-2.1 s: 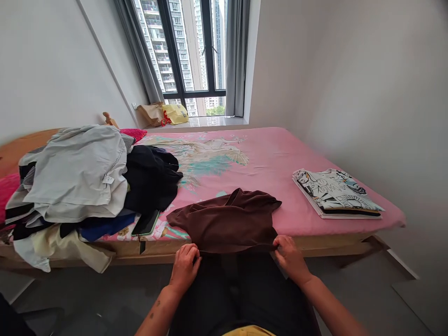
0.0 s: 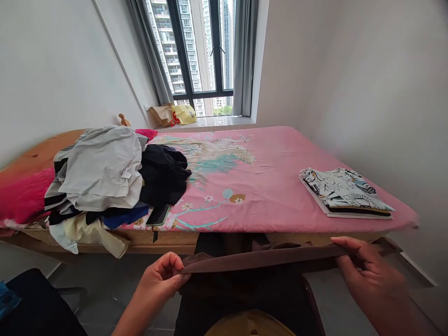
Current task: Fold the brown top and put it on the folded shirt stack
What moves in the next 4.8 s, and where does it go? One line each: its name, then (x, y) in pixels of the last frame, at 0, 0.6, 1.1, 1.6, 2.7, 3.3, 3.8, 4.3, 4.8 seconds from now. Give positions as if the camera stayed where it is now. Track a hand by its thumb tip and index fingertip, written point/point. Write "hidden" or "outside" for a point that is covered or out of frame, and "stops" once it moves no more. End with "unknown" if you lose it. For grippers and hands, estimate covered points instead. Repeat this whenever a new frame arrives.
brown short-sleeved top: (252, 263) (246, 251) (252, 242) (261, 275) (244, 200) (246, 195) (246, 195) (245, 195) (247, 201)
left hand: (190, 273)/(178, 273) (175, 243)/(175, 237) (175, 244)/(173, 235) (182, 238)/(182, 240) unknown
right hand: (341, 251)/(337, 240) (327, 233)/(319, 228) (336, 232)/(321, 221) (346, 226)/(329, 222) (288, 220)/(285, 221) (300, 227)/(301, 232) (309, 227)/(308, 228) (310, 221)/(307, 220) (281, 223)/(282, 228)

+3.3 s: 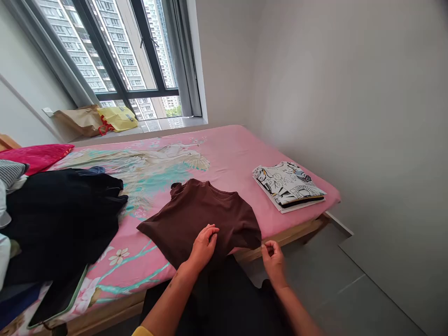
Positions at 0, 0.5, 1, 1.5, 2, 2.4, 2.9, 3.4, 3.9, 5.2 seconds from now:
brown short-sleeved top: (199, 221) (200, 220) (199, 221) (202, 228) (202, 234) (203, 236) (200, 233) (201, 235) (203, 234) (206, 236)
left hand: (215, 236)/(219, 232) (220, 238)/(223, 230) (221, 241)/(224, 231) (196, 287)/(192, 285) (202, 291)/(200, 286) (210, 295)/(211, 299) (209, 295)/(206, 300) (209, 296)/(208, 303) (210, 295)/(209, 303) (210, 293)/(214, 302)
right hand: (262, 243)/(264, 246) (270, 239)/(269, 239) (269, 234)/(266, 232) (242, 248)/(245, 250) (247, 256)/(249, 256) (251, 246)/(252, 252) (257, 250)/(261, 251) (269, 237)/(270, 236) (252, 213)/(255, 212) unknown

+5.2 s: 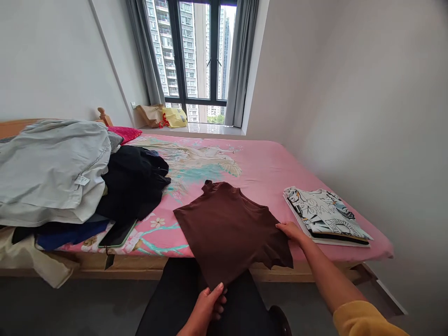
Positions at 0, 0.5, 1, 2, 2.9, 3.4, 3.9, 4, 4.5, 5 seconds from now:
brown short-sleeved top: (230, 230) (283, 251) (232, 238) (225, 229) (223, 228) (223, 229) (223, 229) (223, 228) (223, 212) (222, 217)
left hand: (225, 280)/(224, 291) (113, 254)/(140, 244) (190, 183)/(192, 182) (182, 249)/(178, 258) (180, 249)/(180, 258) (169, 253)/(182, 238) (173, 247)/(188, 240) (175, 244)/(189, 240) (189, 222)/(182, 230) (186, 230)/(179, 238)

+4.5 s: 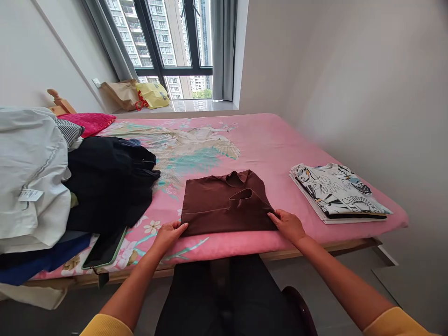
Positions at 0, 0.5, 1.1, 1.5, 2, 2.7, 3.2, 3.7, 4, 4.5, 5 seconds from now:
left hand: (187, 223)/(180, 233) (185, 233)/(178, 244) (184, 234)/(180, 245) (195, 241)/(200, 234) (211, 235)/(211, 222) (230, 214)/(230, 210) (229, 207)/(227, 198) (242, 221)/(245, 212) (252, 212)/(259, 208) (253, 213)/(258, 205) (247, 211)/(248, 200)
right hand: (269, 213)/(274, 220) (275, 219)/(281, 228) (275, 223)/(280, 230) (266, 231)/(261, 228) (251, 227)/(250, 215) (260, 206)/(258, 199) (259, 197)/(257, 195) (281, 244)/(278, 233) (282, 230)/(280, 230) (289, 224)/(288, 228) (263, 239)/(260, 224)

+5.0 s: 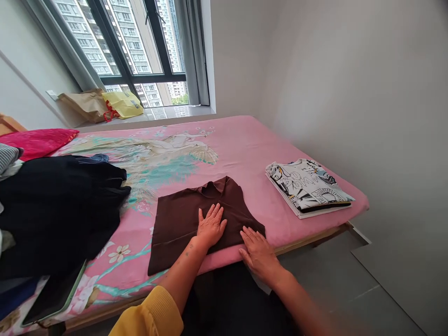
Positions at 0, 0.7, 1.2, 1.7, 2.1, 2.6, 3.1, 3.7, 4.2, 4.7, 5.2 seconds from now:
brown short-sleeved top: (200, 222) (200, 222) (199, 228) (194, 232) (196, 233) (194, 225) (197, 230) (198, 231) (196, 230) (202, 228) (202, 230)
left hand: (225, 221)/(225, 208) (176, 213)/(173, 205) (165, 206)/(168, 198) (155, 231)/(160, 229) (158, 238)/(162, 229) (156, 206)/(156, 207) (156, 226)/(161, 223) (162, 234)/(166, 225) (213, 204)/(214, 201) (212, 200)/(216, 202) (218, 227)/(225, 210)
right hand: (242, 249)/(239, 233) (223, 204)/(218, 190) (216, 188)/(212, 185) (227, 213)/(221, 210) (230, 214)/(226, 210) (215, 172)/(214, 174) (227, 202)/(222, 198) (235, 212)/(227, 208) (223, 206)/(220, 201) (220, 206)/(216, 199) (236, 201)/(231, 192)

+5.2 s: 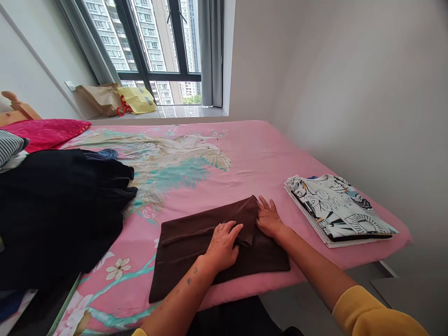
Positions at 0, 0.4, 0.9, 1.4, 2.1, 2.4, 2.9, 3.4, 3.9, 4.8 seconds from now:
left hand: (235, 247)/(244, 227) (237, 249)/(245, 231) (235, 248)/(244, 229) (187, 275)/(193, 257) (177, 296)/(186, 272) (165, 275)/(173, 259) (165, 271)/(165, 269) (167, 273)/(165, 276) (164, 270)/(163, 258) (151, 273)/(157, 256)
right hand: (254, 215)/(247, 205) (260, 200)/(263, 194) (246, 212)/(242, 202) (254, 254)/(239, 237) (246, 263)/(241, 242) (236, 263)/(228, 254) (274, 250)/(271, 246) (267, 244)/(265, 237) (255, 237)/(252, 227) (182, 254)/(177, 239)

